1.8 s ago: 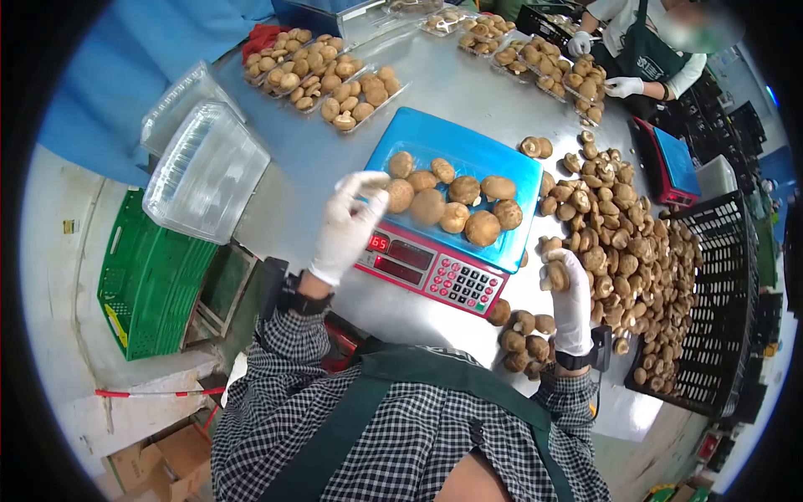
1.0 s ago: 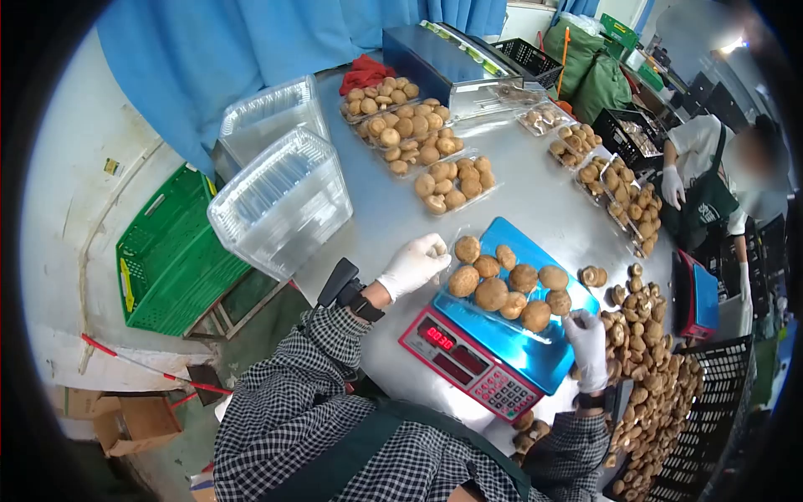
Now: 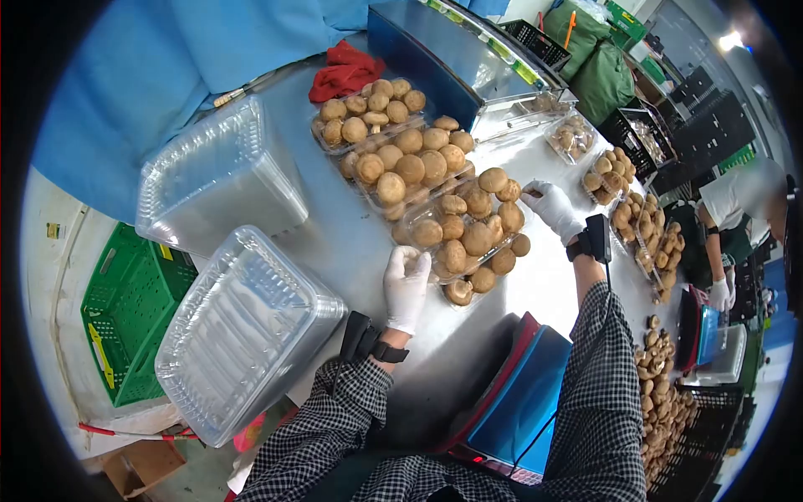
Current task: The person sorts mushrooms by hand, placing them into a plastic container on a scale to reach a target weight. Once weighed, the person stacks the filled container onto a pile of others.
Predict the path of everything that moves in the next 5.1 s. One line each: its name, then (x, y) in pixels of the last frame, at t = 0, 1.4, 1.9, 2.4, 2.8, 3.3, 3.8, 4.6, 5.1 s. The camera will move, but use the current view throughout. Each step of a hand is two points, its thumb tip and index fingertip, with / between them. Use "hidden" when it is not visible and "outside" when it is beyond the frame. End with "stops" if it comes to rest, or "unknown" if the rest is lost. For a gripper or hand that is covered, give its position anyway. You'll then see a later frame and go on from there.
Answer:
clear plastic tray: (241, 333) (259, 335) (424, 464) (561, 425) (568, 430) stops
round brown mushroom: hidden (622, 341) (622, 341) (622, 341) (622, 341) (622, 341) (621, 344) (633, 374) (613, 363)
brown mushroom: hidden hidden hidden hidden hidden hidden (604, 381) (618, 390) hidden
left hand: (425, 252)/(419, 255) (249, 371)/(241, 376) outside (580, 471)/(591, 463) (630, 353)/(638, 336) (623, 345)/(616, 334) (614, 351)/(628, 338) (636, 387)/(636, 370) (618, 379)/(609, 374)
right hand: (521, 197)/(524, 194) (588, 500)/(583, 489) (601, 492)/(597, 485) (621, 413)/(628, 410) (624, 400)/(632, 391) (620, 381)/(618, 373) (614, 385)/(622, 377) (614, 402)/(621, 385) (600, 409)/(604, 388)

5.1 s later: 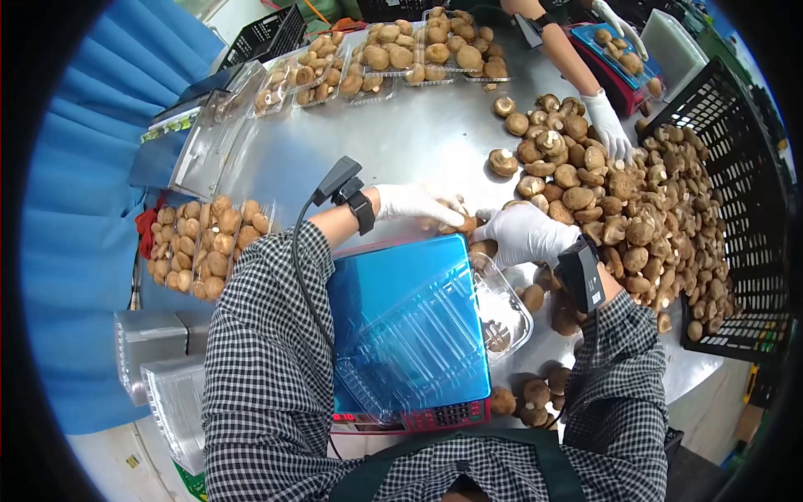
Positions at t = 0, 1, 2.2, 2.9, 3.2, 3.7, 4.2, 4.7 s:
light brown mushroom: hidden (362, 338) (328, 377) (321, 354) (315, 356) (305, 359) stops
round brown mushroom: (449, 211) (400, 349) (344, 372) (343, 371) (333, 370) (335, 374) (337, 377) (334, 381)
small brown mushroom: (462, 223) (418, 319) (340, 344) stops
brown mushroom: hidden hidden (372, 360) (372, 367) (372, 367) (371, 376) (368, 388) (368, 388)
brown mushroom with pale stem: hidden hidden (343, 369) (340, 372) (340, 372) (340, 372) (340, 372) (356, 333)
left hand: (462, 224)/(465, 223) (395, 394)/(416, 322) (354, 395)/(315, 347) (326, 376)/(304, 347) (342, 381)/(317, 353) (370, 380)/(357, 361) (350, 392)/(320, 365) (341, 388)/(323, 363)
right hand: (485, 273)/(472, 244) (484, 261)/(478, 232) (400, 375)/(362, 340) (421, 357)/(417, 323) (420, 348)/(420, 317) (425, 367)/(406, 334) (411, 346)/(390, 309) (378, 335)/(368, 298)

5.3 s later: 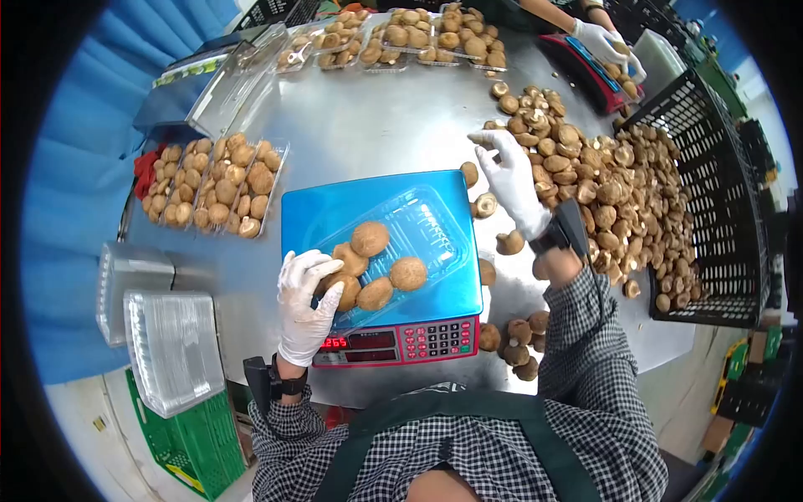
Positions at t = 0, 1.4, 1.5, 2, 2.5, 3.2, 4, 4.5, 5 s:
pale tan mushroom: hidden hidden hidden hidden (525, 197) (499, 329) (399, 209) (399, 224) (397, 226)
flat brown mushroom: hidden hidden hidden hidden (605, 271) (545, 302) (452, 224) (461, 222) (462, 247)
large brown mushroom: hidden hidden hidden hidden (543, 176) hidden hidden hidden (397, 236)
left hand: (343, 285)/(339, 267) (505, 211)/(497, 193) (496, 210)/(484, 193) (500, 188)/(483, 169) (548, 180)/(536, 166) (521, 296)/(535, 294) (408, 221)/(401, 192) (394, 207)/(393, 185) (409, 249)/(397, 210)
right hand: (470, 157)/(467, 140) (617, 292)/(604, 291) (621, 300)/(612, 296) (609, 263)/(596, 261) (611, 275)/(599, 262) (554, 310)/(532, 272) (464, 238)/(455, 206) (471, 238)/(465, 207) (436, 256)/(434, 211)

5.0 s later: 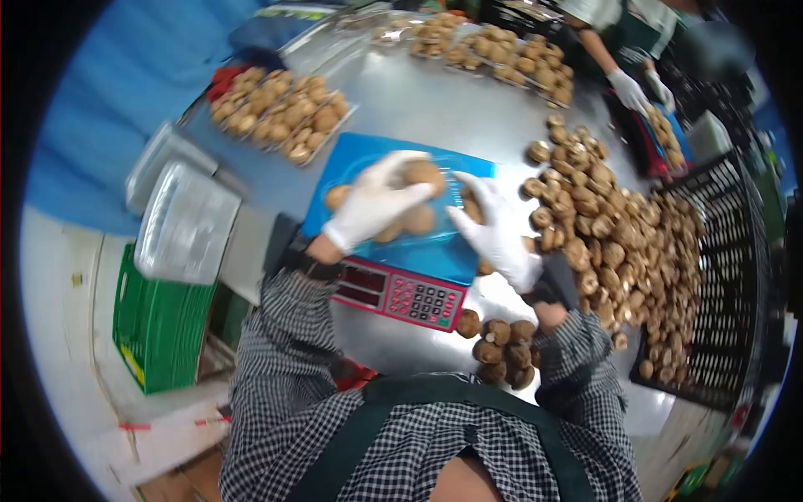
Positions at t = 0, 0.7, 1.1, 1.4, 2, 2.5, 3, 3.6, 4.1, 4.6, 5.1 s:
flat brown mushroom: (472, 205) (469, 207) (451, 217) stops
large brown mushroom: (423, 178) (428, 241) (491, 340) (500, 349) (517, 340) hidden hidden hidden hidden hidden hidden
wide brown mushroom with pale underside: hidden hidden hidden hidden (539, 222) (550, 285) (499, 327) (498, 340) hidden hidden hidden
brown mushroom with pale underside: hidden (485, 262) (485, 262) (485, 262) (485, 262) (485, 262) (485, 262) (485, 259) (542, 286) (553, 327) (579, 352)
left hand: (428, 189)/(430, 160) (431, 266)/(423, 215) (483, 358)/(497, 323) (491, 364)/(515, 334) (511, 354)/(527, 322) (505, 311)/(508, 278) (501, 338)/(507, 319) (508, 350)/(513, 339) (522, 301)/(521, 270) (548, 337)/(564, 304) (562, 290)/(549, 270)
right hand: (448, 211)/(460, 175) (506, 212)/(511, 189) (454, 234)/(456, 201) (502, 215)/(499, 191) (544, 230)/(533, 224) (543, 301)/(555, 280) (525, 304)/(530, 277) (492, 276)/(487, 247) (558, 297)/(532, 278) (556, 337)/(556, 315) (579, 337)/(569, 335)

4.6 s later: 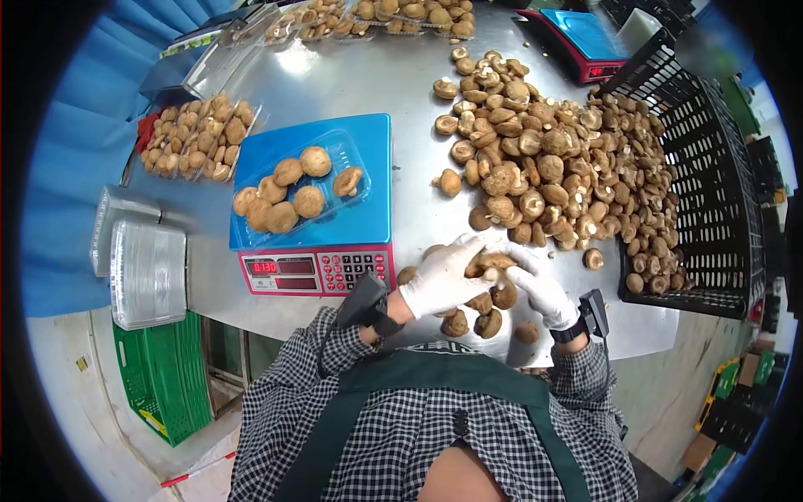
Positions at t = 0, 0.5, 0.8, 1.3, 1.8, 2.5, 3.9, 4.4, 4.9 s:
brown mushroom with pale underside: (494, 262) (537, 283) hidden hidden hidden hidden hidden hidden hidden
brown mushroom with stem: (481, 218) (500, 207) (509, 212) (509, 236) (501, 247) (460, 237) (333, 156) stops
left hand: (489, 274)/(496, 234) (503, 221)/(483, 203) (496, 208)/(499, 226) (489, 240)/(490, 251) (489, 281)/(484, 249) (438, 259)/(447, 245) (308, 182)/(301, 156) stops
right hand: (502, 273)/(501, 248) (533, 266)/(522, 266) (532, 241)/(525, 214) (514, 241)/(499, 224) (517, 249)/(498, 239) (466, 262)/(463, 213) (364, 173)/(365, 160) (345, 195)/(345, 171) (345, 185)/(342, 167)

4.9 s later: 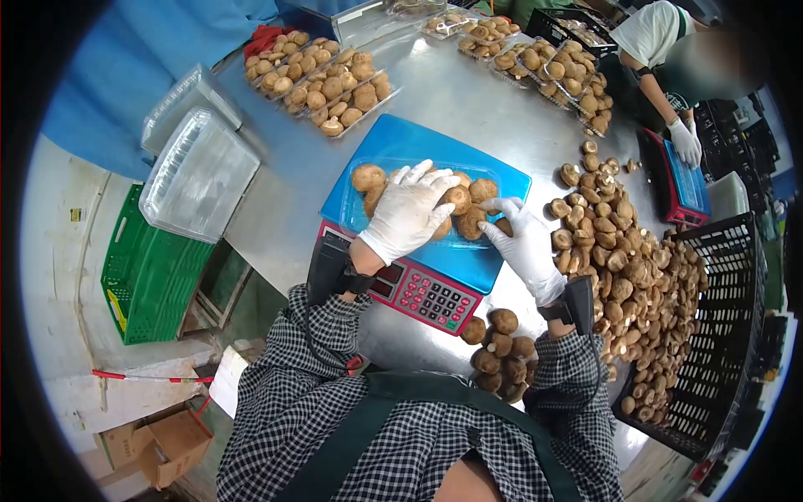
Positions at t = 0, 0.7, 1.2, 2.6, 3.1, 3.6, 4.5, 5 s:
clear plastic tray: (428, 200) (428, 200) (428, 200) (302, 36) (274, 52) (282, 56) stops
clear plastic tray: (197, 174) (197, 174) (197, 174) (197, 174) (197, 174) (197, 174) (191, 165) (186, 158)
left hand: (450, 205)/(456, 177) (287, 204)/(296, 188) (334, 227)/(328, 208) (260, 68)/(254, 68) (245, 81)/(239, 82) (256, 84)/(249, 86) (183, 159)/(180, 161) (187, 161)/(185, 168)
right hand: (482, 228)/(487, 210) (537, 305)/(529, 301) (523, 253)/(516, 245) (350, 18)/(354, 18) (315, 29)/(317, 28) (317, 34)/(321, 31) (533, 221)/(521, 208) (571, 335)/(556, 319)

